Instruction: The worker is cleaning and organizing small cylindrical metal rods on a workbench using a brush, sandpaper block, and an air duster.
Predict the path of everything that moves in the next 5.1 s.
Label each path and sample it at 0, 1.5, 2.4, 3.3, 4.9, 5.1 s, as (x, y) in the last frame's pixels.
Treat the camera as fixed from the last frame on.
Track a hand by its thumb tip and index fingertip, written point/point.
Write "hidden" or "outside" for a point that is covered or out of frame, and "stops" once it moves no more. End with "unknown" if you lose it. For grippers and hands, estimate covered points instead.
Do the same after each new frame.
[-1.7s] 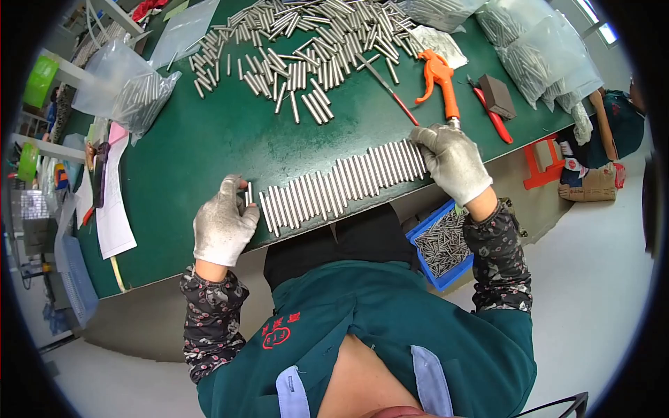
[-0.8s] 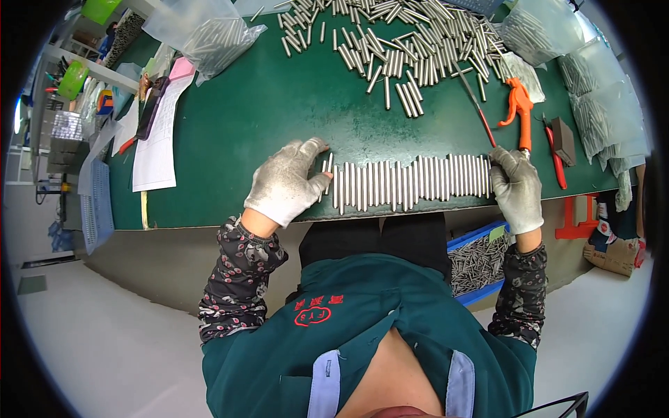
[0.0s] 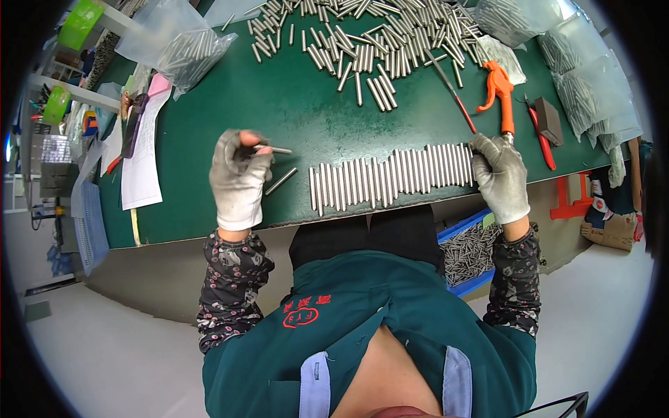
left hand: (269, 152)/(255, 141) (339, 220)/(348, 167) (425, 257)/(442, 196) (432, 248)/(460, 197) (396, 233)/(401, 190) (396, 230)/(398, 186)
right hand: (479, 156)/(477, 144) (408, 204)/(417, 147) (458, 213)/(477, 182) (467, 216)/(483, 187) (481, 180)/(474, 140) (482, 178)/(480, 140)

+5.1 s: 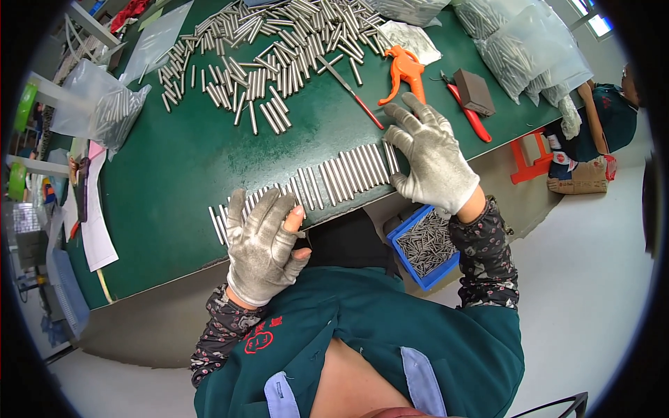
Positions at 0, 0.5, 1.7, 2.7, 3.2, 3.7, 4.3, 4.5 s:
row of metal rods: (311, 188) (306, 190) (303, 197) (322, 187) (330, 189) (319, 190) stops
small metal rod: hidden hidden hidden hidden hidden (352, 155) (368, 145) (360, 134)
left hand: (314, 248)/(303, 206) (308, 244)/(293, 202) (282, 259)/(255, 207) (301, 197)/(301, 159) (344, 163)/(350, 147) (352, 157)/(351, 145) (357, 137)/(355, 128) (350, 135)/(349, 125)
right hand: (404, 173)/(392, 134) (451, 152)/(450, 119) (403, 202)/(397, 174) (382, 209)/(378, 187) (378, 206)/(375, 188) (380, 207)/(378, 191) (364, 159)/(371, 141) (361, 144)/(363, 142)

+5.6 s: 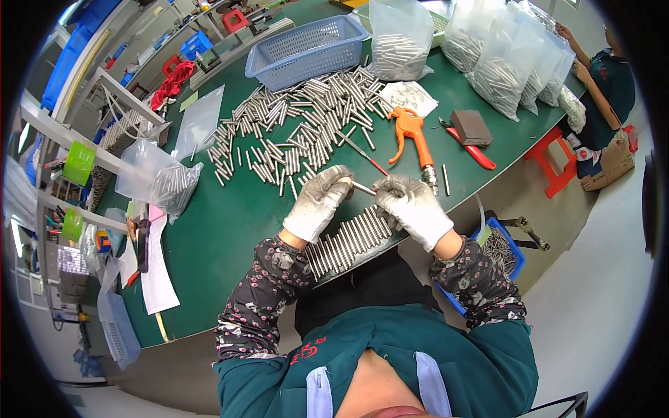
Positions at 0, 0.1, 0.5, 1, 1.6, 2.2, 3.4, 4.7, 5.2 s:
gray-brown sanding block: (471, 127) (471, 127) (471, 127) (472, 122) (377, 173) (360, 191) (386, 172) (375, 193) (373, 191)
small metal rod: (362, 187) (360, 188) (355, 191) (355, 195) (356, 197) hidden (360, 197) (354, 193) (318, 184)
left hand: (346, 183)/(350, 179) (346, 182)/(350, 178) (341, 183)/(343, 181) (341, 188)/(343, 181) (343, 190)/(345, 182) (343, 186)/(343, 179) (346, 189)/(345, 181) (345, 190)/(347, 184) (298, 180)/(303, 179)
right hand: (376, 198)/(372, 193) (376, 197)/(372, 192) (413, 159)/(414, 142) (463, 130)/(479, 110) (375, 193)/(367, 164) (368, 204)/(359, 174) (386, 194)/(378, 164) (379, 204)/(372, 180) (377, 216)/(366, 177)

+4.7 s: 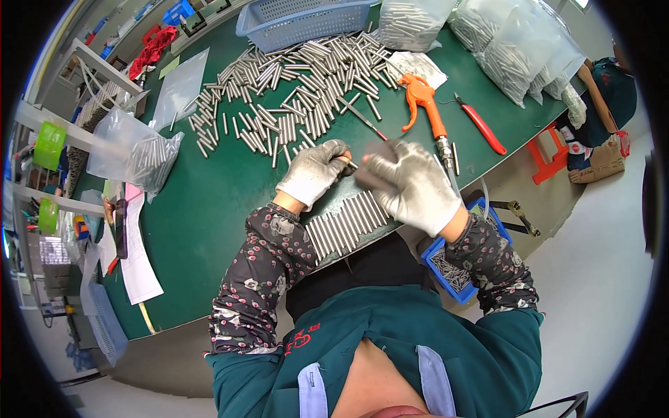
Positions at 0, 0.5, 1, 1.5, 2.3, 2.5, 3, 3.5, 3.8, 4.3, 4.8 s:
gray-brown sanding block: (379, 168) (381, 167) (308, 187) (317, 191) (369, 161) (353, 177) (370, 164) (356, 173) (341, 189) (488, 118) (488, 123)
small metal rod: (353, 166) (318, 156) (284, 186) (298, 188) (323, 191) (319, 182) (323, 183) (319, 180) (337, 179) (368, 177) (408, 190)
left hand: (344, 163)/(345, 156) (296, 151)/(301, 149) (270, 184)/(273, 178) (293, 181)/(295, 176) (301, 176)/(303, 172) (301, 176)/(304, 171) (302, 171)/(303, 169) (298, 173)/(299, 170) (305, 175)/(307, 171) (353, 152)/(355, 154) (400, 172)/(395, 163)
right hand: (386, 181)/(378, 154) (387, 195)/(377, 151) (322, 208)/(302, 170) (334, 205)/(316, 169) (363, 193)/(352, 155) (360, 203)/(349, 164) (371, 189)/(368, 145) (356, 208)/(347, 167) (358, 201)/(345, 162) (477, 126)/(495, 106) (459, 169)/(460, 151)

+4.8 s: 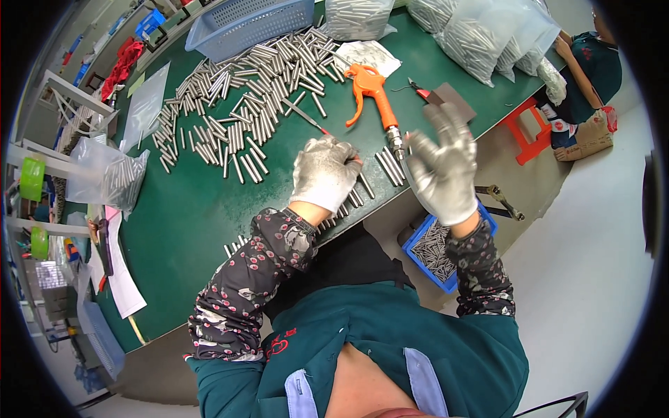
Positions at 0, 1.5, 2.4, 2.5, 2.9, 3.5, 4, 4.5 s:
orange air blow gun: (369, 86) (393, 64) (362, 265) (376, 283) (415, 262) (407, 268) (405, 268) (391, 268)
row of metal rods: (330, 214) (303, 224) (275, 233) (275, 233) (306, 222) (306, 224) (301, 225) (295, 228)
left hand: (354, 166)/(349, 157) (294, 270)/(250, 216) (261, 274)/(293, 245) (276, 271)/(307, 242) (317, 267)/(314, 185) (318, 260)/(317, 189) (317, 263)/(310, 182) unknown
right hand: (416, 157)/(416, 138) (415, 103)/(415, 85) (388, 285)/(371, 255) (399, 303)/(368, 273) (418, 284)/(413, 271) (416, 286)/(416, 276) (412, 289)/(409, 273) (400, 291)/(396, 274)

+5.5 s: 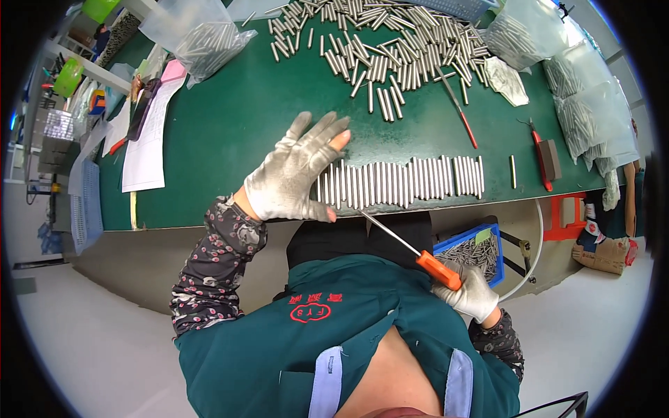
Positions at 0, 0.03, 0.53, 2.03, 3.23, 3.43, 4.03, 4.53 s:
orange air blow gun: (438, 270) (437, 270) (435, 269) (472, 273) (492, 274) (496, 273) (555, 131) (549, 130)
row of metal rods: (393, 184) (393, 184) (389, 184) (419, 184) (434, 187) (435, 186) (442, 184) (401, 184)
left hand: (346, 226)/(362, 137) (343, 227)/(356, 140) (351, 221)/(357, 152) (418, 223)/(447, 165) (442, 225)/(471, 168) (446, 223)/(473, 166) (444, 221)/(470, 167) (345, 198)/(350, 129)
right hand: (433, 292)/(432, 268) (432, 292)/(432, 268) (435, 290)/(433, 269) (466, 289)/(467, 277) (478, 289)/(479, 280) (483, 286)/(484, 278) (557, 150)/(557, 134) (564, 160)/(565, 146)

